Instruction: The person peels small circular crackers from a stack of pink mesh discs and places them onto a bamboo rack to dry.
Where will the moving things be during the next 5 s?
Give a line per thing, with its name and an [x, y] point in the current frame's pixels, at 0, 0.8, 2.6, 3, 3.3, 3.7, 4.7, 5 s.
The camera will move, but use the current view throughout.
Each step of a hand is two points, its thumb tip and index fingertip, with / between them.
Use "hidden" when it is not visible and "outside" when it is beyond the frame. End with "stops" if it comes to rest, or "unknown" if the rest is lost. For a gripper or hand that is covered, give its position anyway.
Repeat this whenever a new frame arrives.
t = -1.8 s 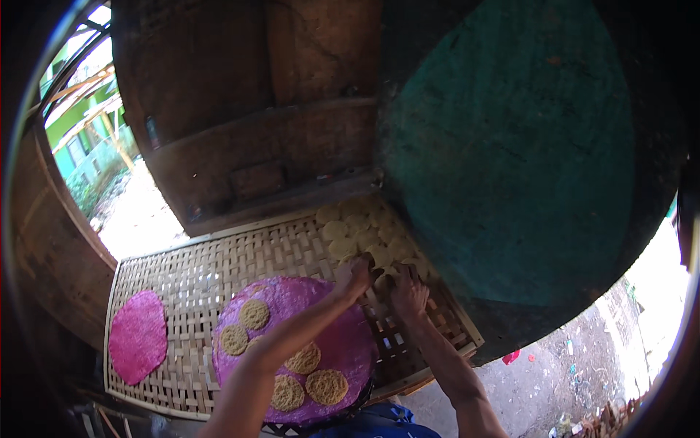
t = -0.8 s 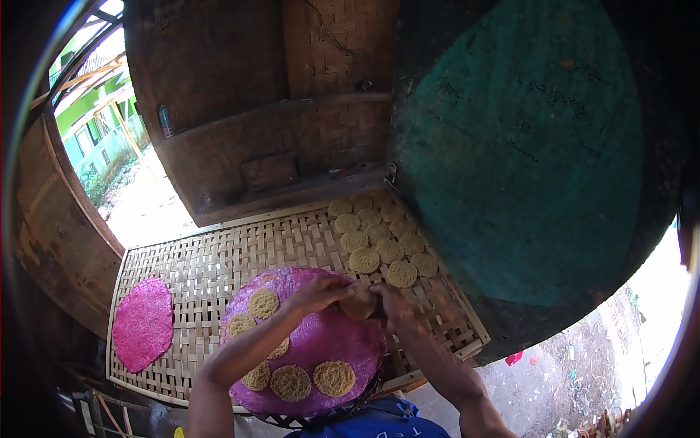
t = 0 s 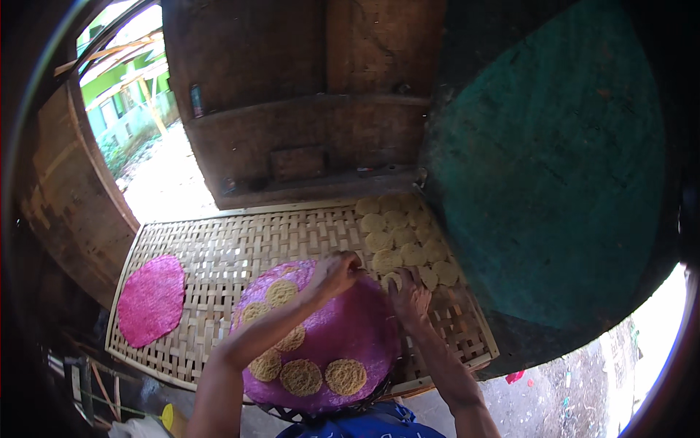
round yellow cracker: [281, 293] [284, 287] [453, 296] stops
round yellow cracker: [346, 377] [346, 377] [347, 378] [348, 369] [406, 332] [433, 303] [424, 309] [424, 309]
left hand: [359, 272]/[354, 266] [282, 280]/[281, 274] [363, 326]/[363, 314] [362, 362]/[367, 346] [404, 323]/[407, 313] [422, 298]/[428, 287] [298, 267]/[289, 266] [298, 271]/[286, 272]
right hand: [389, 287]/[392, 271] [288, 282]/[294, 277] [343, 393]/[348, 377] [353, 382]/[359, 369] [420, 326]/[415, 322] [437, 307]/[445, 295] [299, 399]/[306, 370] [300, 400]/[306, 369]

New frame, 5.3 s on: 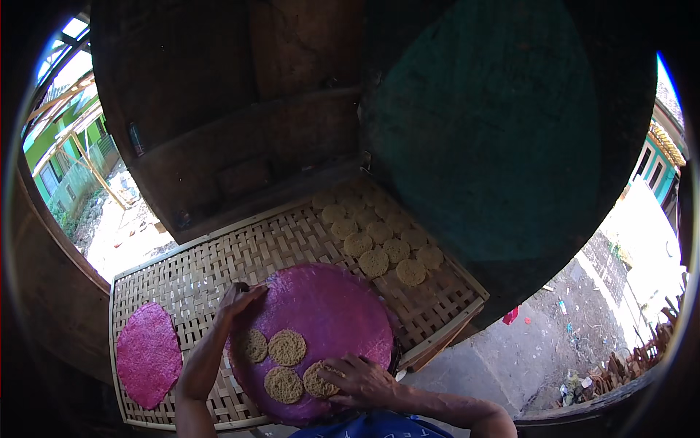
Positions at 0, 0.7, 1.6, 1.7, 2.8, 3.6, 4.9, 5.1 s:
round yellow cracker: [322, 379] [307, 332] [391, 286] stops
round yellow cracker: [287, 347] [287, 347] [287, 347] [287, 347] [329, 293] [446, 275] stops
round yellow cracker: [253, 346] [253, 346] [253, 346] [253, 346] [253, 346] [253, 346] [232, 335] [257, 303]
left hand: [264, 289]/[252, 298] [291, 339]/[286, 312] [335, 287]/[332, 279] [323, 288]/[321, 281] [323, 293]/[321, 283] [430, 266]/[430, 259] [244, 365]/[212, 328] [242, 368]/[216, 332]
right hand: [332, 398]/[320, 370] [321, 336]/[318, 334] [346, 316]/[353, 300] [333, 326]/[338, 310] [348, 288]/[341, 286] [454, 275]/[462, 265] [242, 322]/[244, 324] [269, 297]/[263, 296]

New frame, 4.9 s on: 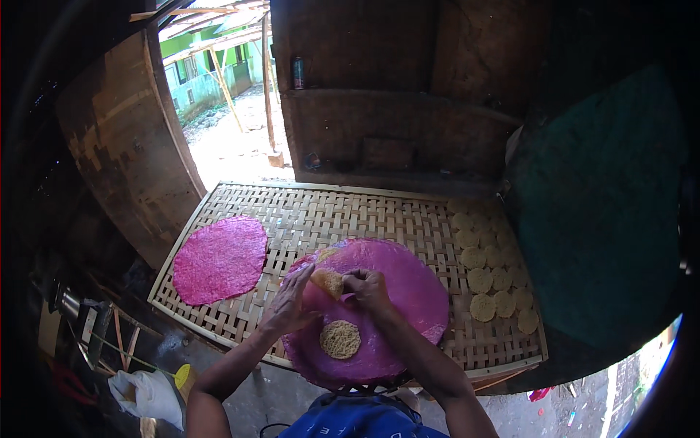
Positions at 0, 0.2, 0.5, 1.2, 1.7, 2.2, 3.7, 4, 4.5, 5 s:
pink mesh disc: [366, 312] [366, 312] [366, 312] [366, 312] [366, 312] [366, 312] [333, 278] [245, 257] [234, 262] [234, 262]
round yellow cracker: [327, 283] [369, 266] [445, 298] [528, 343] stops
round yellow cracker: [340, 339] [340, 339] [343, 341] [330, 346] [309, 359] [467, 337] [511, 329] stops
left hand: [319, 314]/[312, 268] [316, 315]/[315, 272] [330, 349]/[343, 324] [321, 346]/[322, 334] [292, 356]/[295, 348] [411, 360]/[427, 328] [266, 245]/[270, 236] [185, 260]/[187, 253] [321, 267]/[321, 253] [397, 299]/[408, 287]
right hand: [343, 276]/[342, 278] [381, 265]/[374, 262] [467, 296]/[458, 290] [529, 348]/[542, 338] [407, 351]/[416, 333] [475, 335]/[472, 326] [512, 331]/[524, 325] [463, 326]/[475, 317] [383, 305]/[394, 298] [413, 294]/[413, 291]

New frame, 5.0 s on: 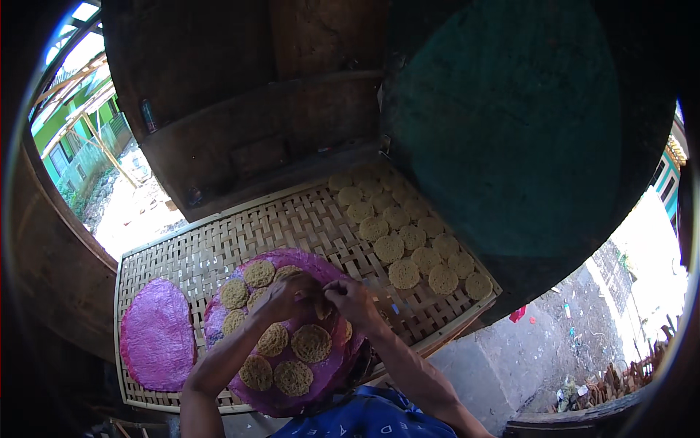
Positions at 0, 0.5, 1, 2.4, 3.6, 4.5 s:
round yellow cracker: [323, 303] [400, 287] [418, 292] hidden [419, 293] [419, 293]
round yellow cracker: [289, 277] [289, 277] [289, 277] [434, 289] [455, 299] [455, 299]
round yellow cracker: [311, 343] [311, 343] [311, 343] [311, 343] [311, 343] [320, 323]
left hand: [312, 304]/[317, 288] [395, 287]/[392, 275] [400, 289]/[387, 279] [429, 279]/[430, 270] [344, 309]/[342, 300] [314, 318]/[315, 307]
right hand: [324, 293]/[325, 289] [401, 302]/[404, 296] [428, 299]/[440, 285] [432, 294]/[434, 288] [370, 332]/[376, 317] [332, 316]/[332, 310]

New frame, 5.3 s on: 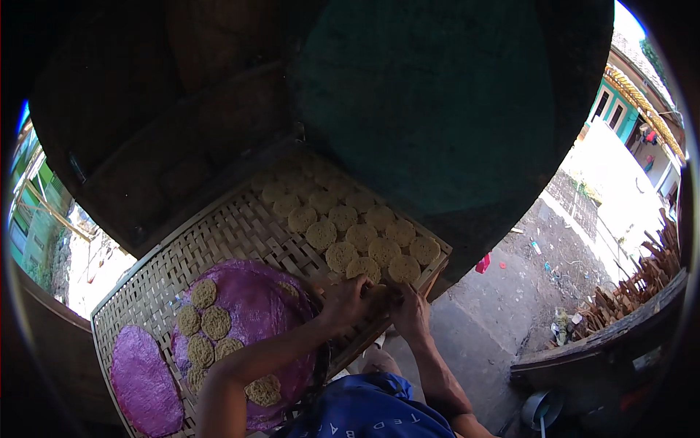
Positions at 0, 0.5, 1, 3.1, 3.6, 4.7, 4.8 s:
round yellow cracker: [203, 293] [203, 293] [205, 294] [201, 189] stops
round yellow cracker: [215, 322] [215, 322] [215, 322] [215, 322] [221, 327] [224, 209] [222, 211]
left hand: [374, 295]/[367, 285] [346, 304]/[339, 289] [215, 306]/[206, 293] [186, 271]/[186, 263] [189, 328]/[184, 319] [230, 221]/[226, 215] [233, 221]/[229, 214]
right hand: [393, 300]/[393, 289] [390, 285]/[396, 273] [227, 301]/[215, 288] [211, 289]/[198, 283] [207, 334]/[199, 326] [234, 210]/[230, 205] [235, 211]/[231, 204]

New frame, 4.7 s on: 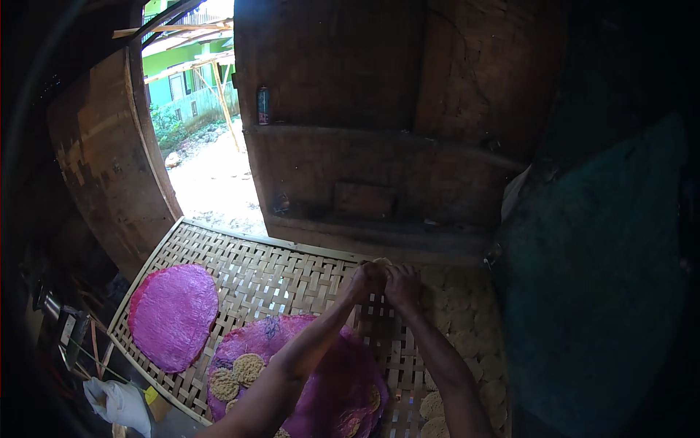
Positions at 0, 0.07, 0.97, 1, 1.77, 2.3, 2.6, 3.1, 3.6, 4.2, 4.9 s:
round yellow cracker: [378, 272] [376, 271] [355, 269] stops
round yellow cracker: hidden hidden [277, 356] [279, 357] [349, 285] [362, 267] [329, 277] hidden hidden hidden hidden
round yellow cracker: [248, 369] [248, 369] [248, 369] [248, 369] [248, 369] [248, 369] [248, 369] [247, 366] [250, 367] [252, 366] [251, 355]
left hand: [374, 282]/[375, 274] [376, 283]/[378, 275] [278, 339]/[284, 326] [279, 340]/[285, 327] [338, 284]/[339, 275] [354, 278]/[356, 263] [323, 282]/[329, 268] [264, 310]/[265, 295] [279, 306]/[284, 309] [260, 308]/[265, 308] [256, 322]/[266, 328]
right hand: [386, 277]/[386, 269] [386, 278]/[387, 268] [295, 378]/[292, 371] [293, 377]/[291, 369] [356, 294]/[354, 284] [360, 283]/[369, 263] [326, 307]/[331, 285] [253, 383]/[253, 373] [273, 333]/[271, 338] [260, 382]/[253, 370] [257, 362]/[256, 352]

